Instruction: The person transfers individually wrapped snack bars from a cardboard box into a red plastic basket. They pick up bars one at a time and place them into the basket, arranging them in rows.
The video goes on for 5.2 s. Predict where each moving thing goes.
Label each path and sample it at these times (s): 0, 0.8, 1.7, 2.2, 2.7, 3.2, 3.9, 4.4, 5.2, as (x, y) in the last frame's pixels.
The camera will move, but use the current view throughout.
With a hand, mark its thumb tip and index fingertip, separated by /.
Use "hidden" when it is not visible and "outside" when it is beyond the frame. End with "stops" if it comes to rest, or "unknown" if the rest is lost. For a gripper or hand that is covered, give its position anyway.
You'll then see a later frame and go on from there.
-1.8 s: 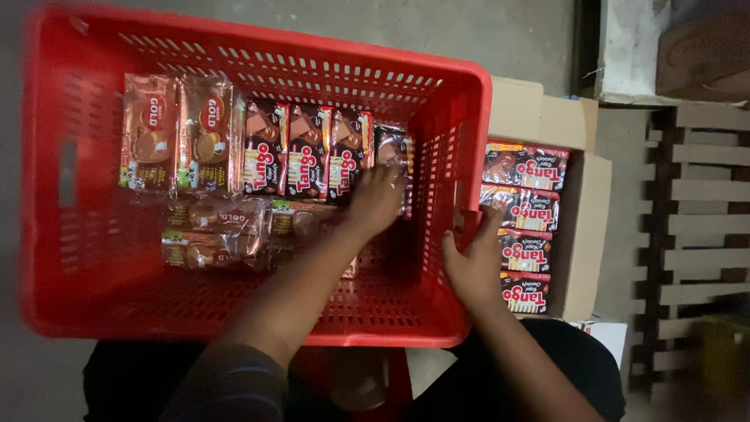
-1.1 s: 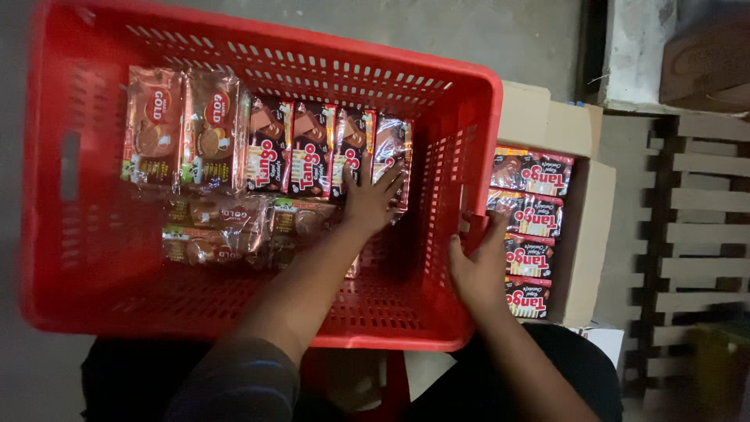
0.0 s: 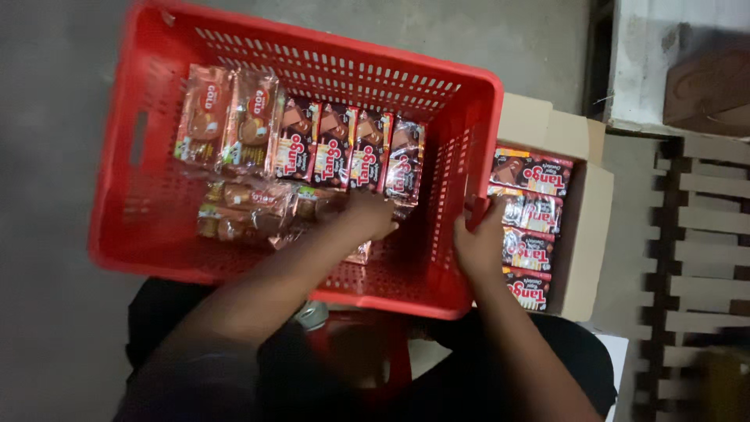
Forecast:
red plastic basket: (299, 162) (297, 166) (313, 177) (314, 177) (291, 171) (291, 171) (297, 177) (295, 167) (296, 166)
Tango chocolate wafer pack: (521, 290) (521, 290) (502, 283) (517, 292) (545, 312) (406, 318) (293, 138) (288, 130) (302, 130)
left hand: (395, 229)/(386, 212) (362, 289)/(346, 291) (359, 286)/(339, 295) (361, 287)/(344, 295) (372, 296)/(380, 285) (391, 360)/(384, 326) (309, 153)/(308, 158) (335, 158)/(330, 141) (318, 163)/(320, 128)
right hand: (456, 217)/(481, 195) (497, 274)/(520, 244) (489, 288)/(492, 267) (508, 295)/(508, 280) (580, 316)/(583, 309) (439, 315)/(437, 305) (450, 222)/(483, 182) (452, 222)/(477, 185) (452, 214)/(475, 183)

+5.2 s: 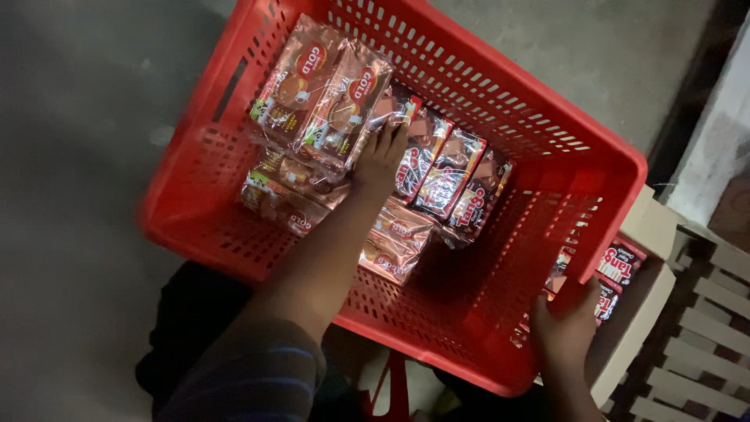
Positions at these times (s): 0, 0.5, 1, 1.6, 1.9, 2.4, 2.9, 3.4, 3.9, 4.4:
red plastic basket: (393, 182) (395, 184) (401, 182) (404, 191) (407, 192) (406, 183) (406, 183) (406, 183) (406, 183) (409, 190)
Tango chocolate wafer pack: (581, 347) (581, 347) (581, 347) (581, 347) (581, 347) (588, 346) (613, 353) outside outside (445, 211)
left hand: (391, 168)/(409, 132) (386, 182)/(417, 136) (427, 308)/(411, 292) (447, 335)/(439, 329) (447, 340)/(435, 336) (445, 323)/(432, 325) (452, 324)/(437, 330) outside/(541, 410) outside/(490, 402) (458, 202)/(444, 217)
right hand: (547, 294)/(581, 269) (549, 297)/(575, 275) (548, 301)/(594, 280) (602, 343)/(605, 333) (565, 349)/(563, 348) (590, 343)/(562, 340) (610, 333)/(602, 329) outside (606, 416)/(585, 385) (543, 322)/(604, 309)

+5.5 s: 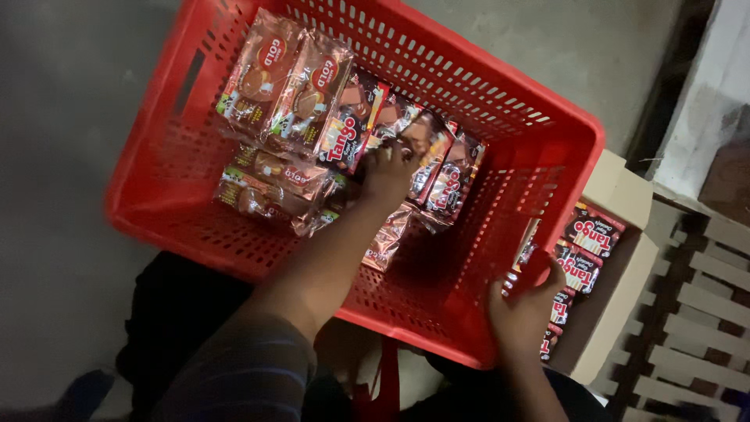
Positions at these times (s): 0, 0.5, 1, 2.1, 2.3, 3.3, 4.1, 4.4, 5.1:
red plastic basket: (354, 170) (349, 167) (351, 172) (357, 161) (367, 175) (367, 162) (376, 190) (376, 190) (364, 171)
Tango chocolate wafer pack: (408, 147) (387, 138) stops
Tango chocolate wafer pack: (572, 266) (572, 266) (572, 266) (572, 266) (572, 266) (549, 250) (688, 321) (596, 354) (390, 198)
left hand: (401, 179)/(417, 153) (399, 169)/(392, 146) (403, 166)/(389, 135) (409, 307)/(407, 288) (424, 317)/(416, 302) (391, 276)/(384, 275) (418, 304)/(411, 300) (439, 330)/(445, 315) (382, 221)/(364, 194)
right hand: (501, 278)/(549, 259) (497, 278)/(548, 258) (500, 283)/(549, 260) (505, 270)/(560, 260) (523, 297)/(551, 277) (591, 274)/(577, 275) (722, 374)/(707, 360) (618, 407)/(620, 407) (535, 287)/(596, 269)

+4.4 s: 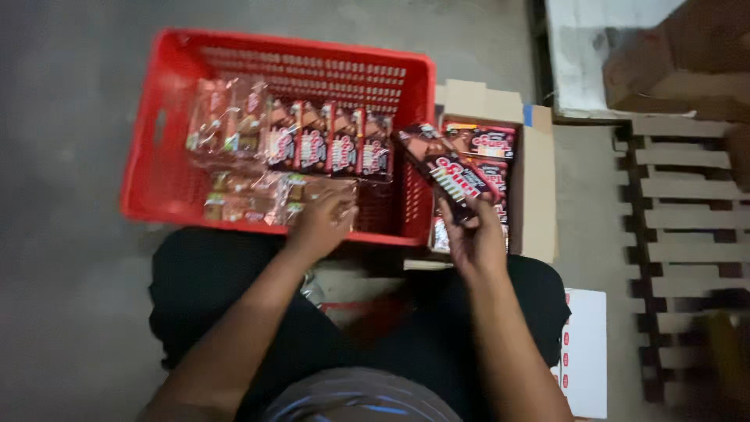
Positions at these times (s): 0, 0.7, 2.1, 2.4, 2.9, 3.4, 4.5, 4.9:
Tango chocolate wafer pack: (445, 171) (298, 143) (354, 140) (349, 138) stops
left hand: (355, 211)/(354, 198) (287, 149)/(276, 143) (370, 165)/(369, 147) (361, 161)/(362, 143) (362, 164)/(361, 137) (367, 207)/(357, 203) (347, 208)/(343, 216) (340, 216)/(343, 210)
right hand: (467, 194)/(476, 198) (416, 165)/(442, 132) (408, 152)/(427, 132) (409, 153)/(424, 132) (410, 154)/(427, 132) (417, 157)/(433, 137) (505, 156)/(498, 156) (506, 152)/(502, 153)

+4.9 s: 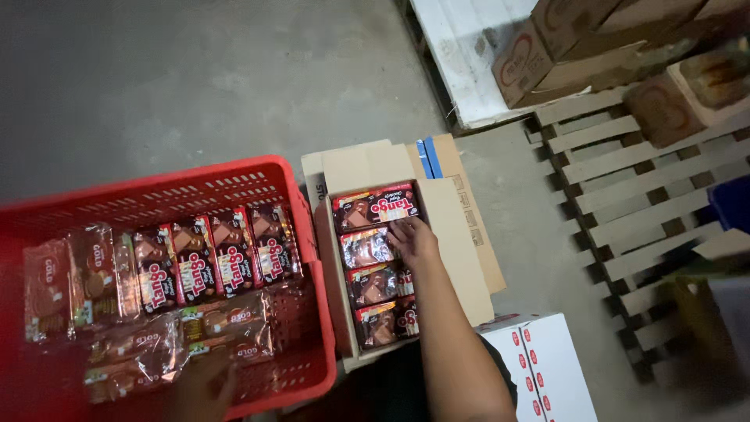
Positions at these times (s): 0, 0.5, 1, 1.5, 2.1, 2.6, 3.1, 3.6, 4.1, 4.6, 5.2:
Tango chocolate wafer pack: (375, 207) (373, 211) (386, 253) (242, 405) (142, 361) (258, 265) (264, 250) (273, 245) (266, 243) (270, 245) (274, 242)
left hand: (235, 369)/(239, 356) (236, 365)/(244, 352) (228, 377)/(231, 374) outside (121, 374)/(102, 369) (253, 257)/(232, 251) (261, 249)/(252, 240) (295, 286)/(287, 250) (295, 279)/(279, 241) (283, 267)/(275, 237) (211, 409)/(217, 384)
right hand: (406, 220)/(404, 220) (404, 214)/(403, 220) (412, 280)/(435, 267) outside/(309, 399) (298, 326)/(316, 303) (291, 302)/(317, 262) stops

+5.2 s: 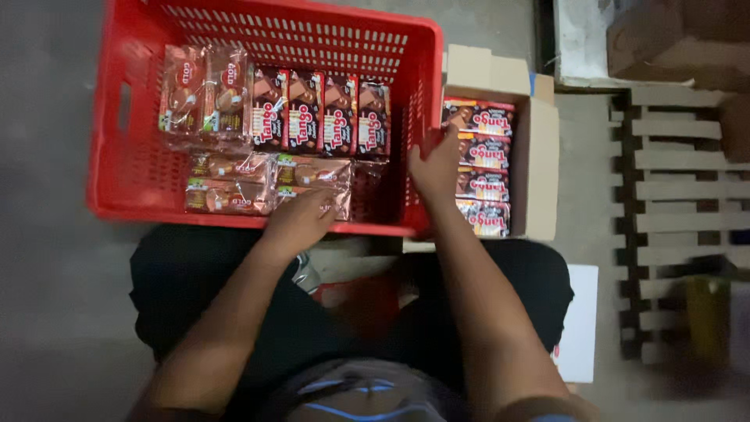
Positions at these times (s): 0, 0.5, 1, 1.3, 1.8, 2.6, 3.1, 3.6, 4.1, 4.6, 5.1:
red plastic basket: (267, 117) (273, 120) (279, 123) (285, 124) (286, 122) (272, 119) stops
Tango chocolate wafer pack: (478, 218) (478, 218) (470, 220) (471, 219) (474, 216) (504, 186) (381, 196) (264, 103) (267, 106) (272, 107) (275, 108)
left hand: (336, 211)/(336, 199) (336, 212)/(324, 223) (325, 213)/(315, 223) (322, 214)/(312, 224) (326, 213)/(313, 223) (343, 206)/(340, 215) (367, 220)/(359, 201) (299, 123)/(295, 124) (322, 147)/(313, 115) (303, 137)/(288, 109) (300, 133)/(279, 112)
right hand: (413, 150)/(443, 125) (486, 185)/(486, 179) (484, 215)/(476, 199) (472, 219)/(466, 208) (476, 216)/(476, 202) (517, 186)/(523, 178) (409, 191)/(407, 182) (398, 163)/(409, 126) (399, 169)/(408, 129) (400, 165)/(409, 133) (402, 160)/(409, 131)

